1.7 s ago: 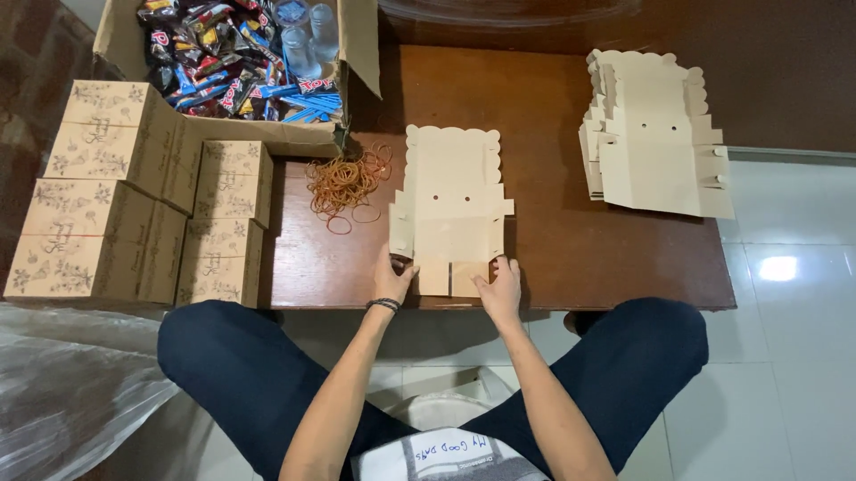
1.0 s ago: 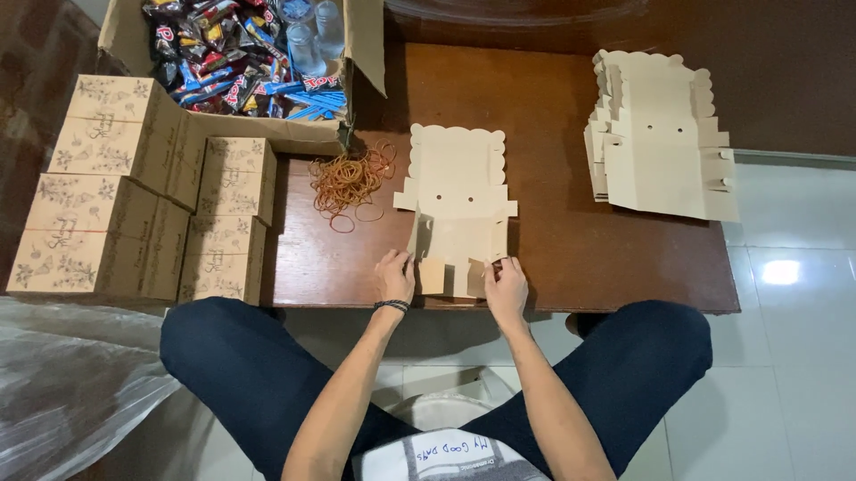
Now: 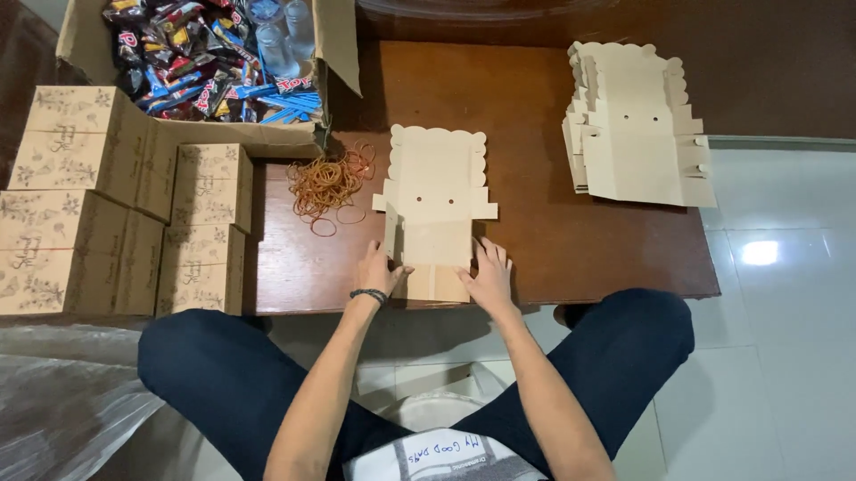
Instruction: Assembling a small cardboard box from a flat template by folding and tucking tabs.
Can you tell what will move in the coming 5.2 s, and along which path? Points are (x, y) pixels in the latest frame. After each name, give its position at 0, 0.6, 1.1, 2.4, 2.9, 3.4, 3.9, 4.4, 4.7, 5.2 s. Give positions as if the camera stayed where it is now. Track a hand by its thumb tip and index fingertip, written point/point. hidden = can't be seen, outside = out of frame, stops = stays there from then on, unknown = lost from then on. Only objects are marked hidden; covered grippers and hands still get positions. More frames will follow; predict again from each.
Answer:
scalloped kraft cardboard box template: (436, 214) (434, 213) (433, 212) (434, 210) (433, 209) (433, 211) (434, 215) (436, 217) (436, 214) (441, 239)
left hand: (409, 264)/(390, 256) (405, 271)/(396, 213) (401, 268)/(398, 216) (401, 272)/(399, 256) (406, 269)/(397, 264) (416, 276)/(395, 263) (411, 281)/(390, 266) (413, 286)/(400, 261) (413, 289)/(403, 273) (409, 283)/(406, 283)
right hand: (456, 268)/(472, 242) (453, 270)/(470, 225) (453, 270)/(466, 222) (454, 271)/(466, 256) (457, 272)/(466, 265) (450, 280)/(473, 261) (451, 279)/(470, 274) (459, 279)/(462, 254) (465, 277)/(464, 254) (466, 307)/(464, 279)

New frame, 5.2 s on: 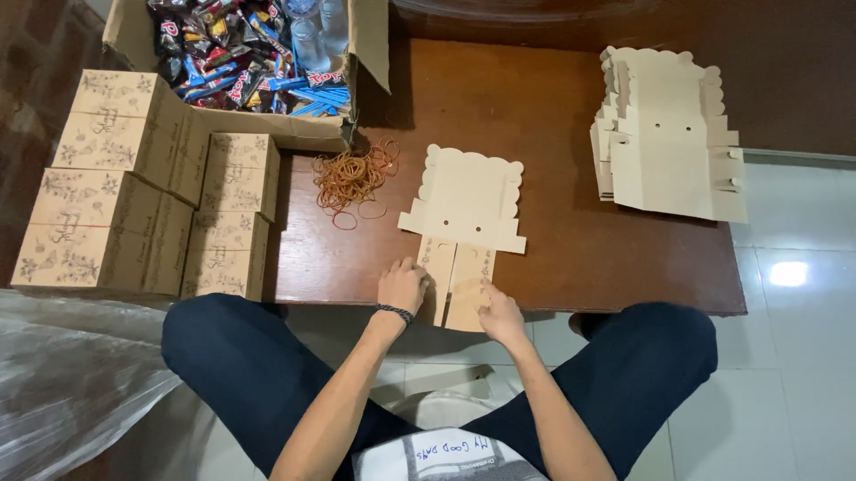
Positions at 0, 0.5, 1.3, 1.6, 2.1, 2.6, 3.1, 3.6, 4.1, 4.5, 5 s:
left hand: (427, 281)/(424, 280) (425, 287)/(424, 282) (428, 278)/(419, 279) (424, 271)/(415, 274) (416, 259)/(404, 255) (413, 262)/(390, 245) (422, 254)/(407, 247) (427, 257)/(408, 237) (419, 250)/(418, 220) (414, 253)/(419, 215) (416, 254)/(420, 223)
right hand: (483, 308)/(483, 280) (484, 315)/(484, 285) (480, 317)/(479, 288) (477, 311)/(476, 285) (481, 277)/(483, 273) (478, 270)/(514, 245) (474, 267)/(494, 245) (474, 269)/(484, 238) (473, 271)/(485, 223) (471, 271)/(485, 219) (473, 268)/(485, 226)

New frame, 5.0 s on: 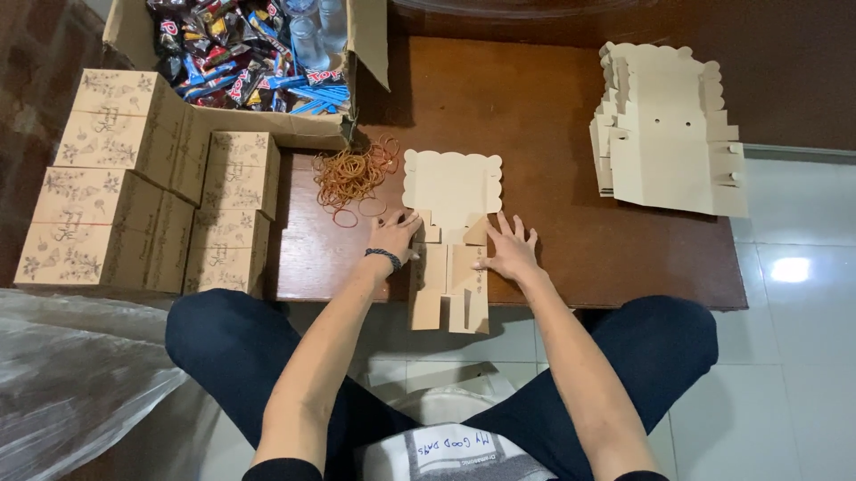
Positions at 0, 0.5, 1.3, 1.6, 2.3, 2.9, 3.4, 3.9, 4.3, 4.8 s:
left hand: (416, 252)/(420, 222) (413, 250)/(422, 235) (421, 242)/(420, 243) (424, 232)/(416, 229) (423, 230)/(386, 204) (425, 232)/(408, 200) (417, 235)/(416, 195) (412, 221)/(419, 175) (407, 215)/(418, 164) (419, 219)/(420, 181)
right hand: (473, 266)/(485, 224) (475, 265)/(486, 237) (486, 240)/(486, 239) (484, 238)/(494, 235) (483, 236)/(509, 211) (482, 237)/(493, 210) (479, 238)/(482, 203) (476, 237)/(483, 188) (477, 235)/(484, 176) (480, 218)/(484, 187)

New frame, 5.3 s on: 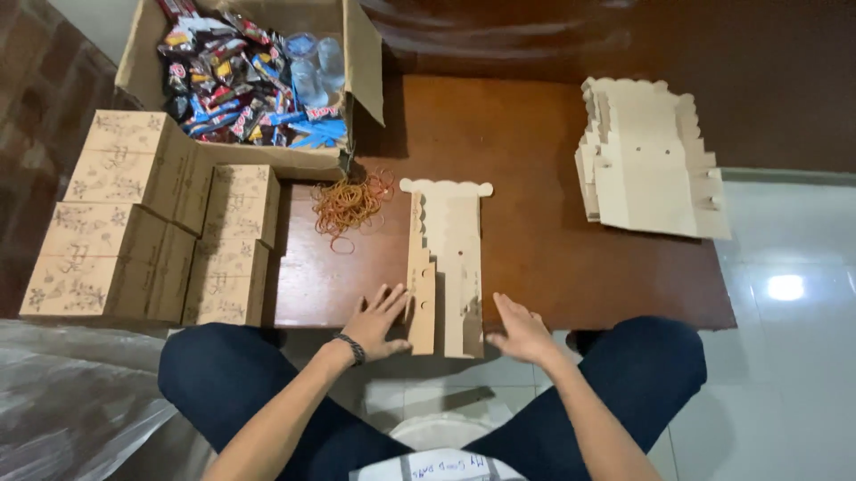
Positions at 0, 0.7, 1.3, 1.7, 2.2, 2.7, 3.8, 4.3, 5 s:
scalloped kraft cardboard box template: (445, 265) (438, 242) (439, 243) (441, 243) (440, 242) (439, 242) (436, 249) (435, 246) (435, 241)
left hand: (403, 345)/(409, 295) (412, 333)/(423, 314) (417, 334)/(426, 320) (410, 331)/(415, 311) (401, 332)/(413, 298) (402, 336)/(409, 287) (402, 338)/(403, 304) (413, 328)/(407, 307) (409, 293)/(401, 302)
right hand: (485, 337)/(493, 293) (468, 336)/(466, 318) (456, 332)/(452, 310) (468, 334)/(461, 302) (475, 331)/(461, 302) (478, 332)/(463, 295) (467, 342)/(466, 301) (458, 339)/(463, 300) (469, 297)/(466, 289)

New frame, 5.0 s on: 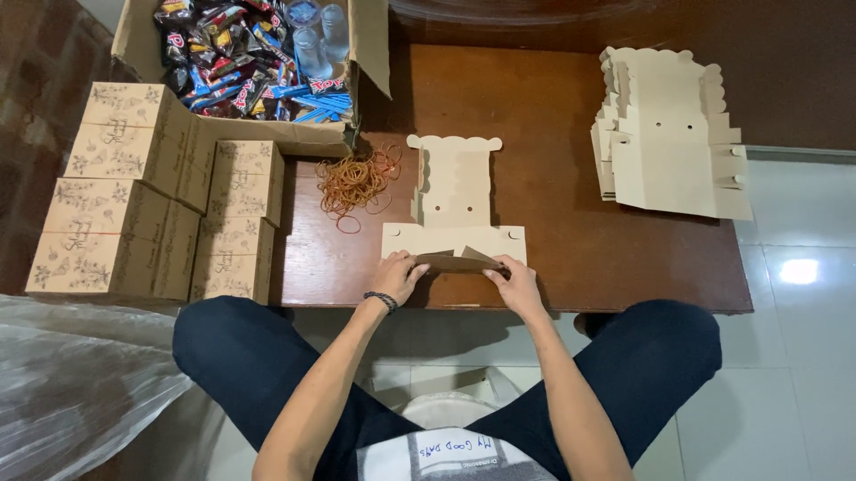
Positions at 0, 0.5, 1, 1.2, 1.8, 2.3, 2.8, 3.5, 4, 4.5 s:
left hand: (426, 265)/(417, 274) (425, 271)/(426, 270) (422, 262)/(412, 247) (422, 258)/(411, 247) (418, 268)/(427, 263) stops
right hand: (486, 270)/(483, 262) (486, 276)/(481, 264) (485, 264)/(497, 251) (488, 266)/(500, 250) (418, 304)/(432, 271) (423, 299)/(442, 268) (447, 291)/(475, 264) (460, 272)/(490, 252) (467, 260)/(494, 237) (485, 223)/(511, 202)

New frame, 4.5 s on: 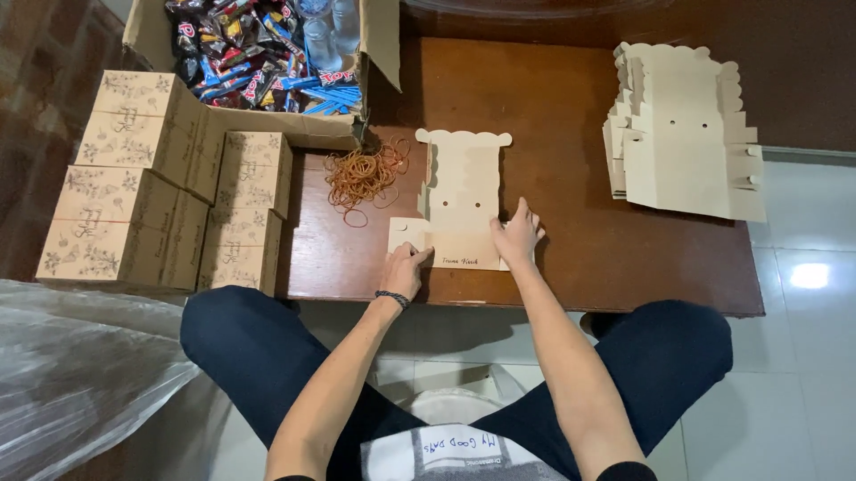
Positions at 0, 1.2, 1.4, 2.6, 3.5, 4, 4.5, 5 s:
scalloped kraft cardboard box template: (461, 207) (465, 211) (467, 215) (460, 265) stops
left hand: (422, 264)/(431, 258) (427, 266)/(399, 224) (427, 264)/(401, 225) (420, 260)/(422, 255) (425, 288)/(431, 273) (449, 313)/(428, 271) (448, 301)/(430, 261) (442, 288)/(434, 255)
right hand: (494, 220)/(520, 199) (512, 231)/(512, 234) (503, 236)/(507, 241) (496, 258)/(485, 249) (502, 268)/(492, 254) (491, 272)/(493, 251) (476, 263)/(495, 249) (458, 257)/(484, 237)

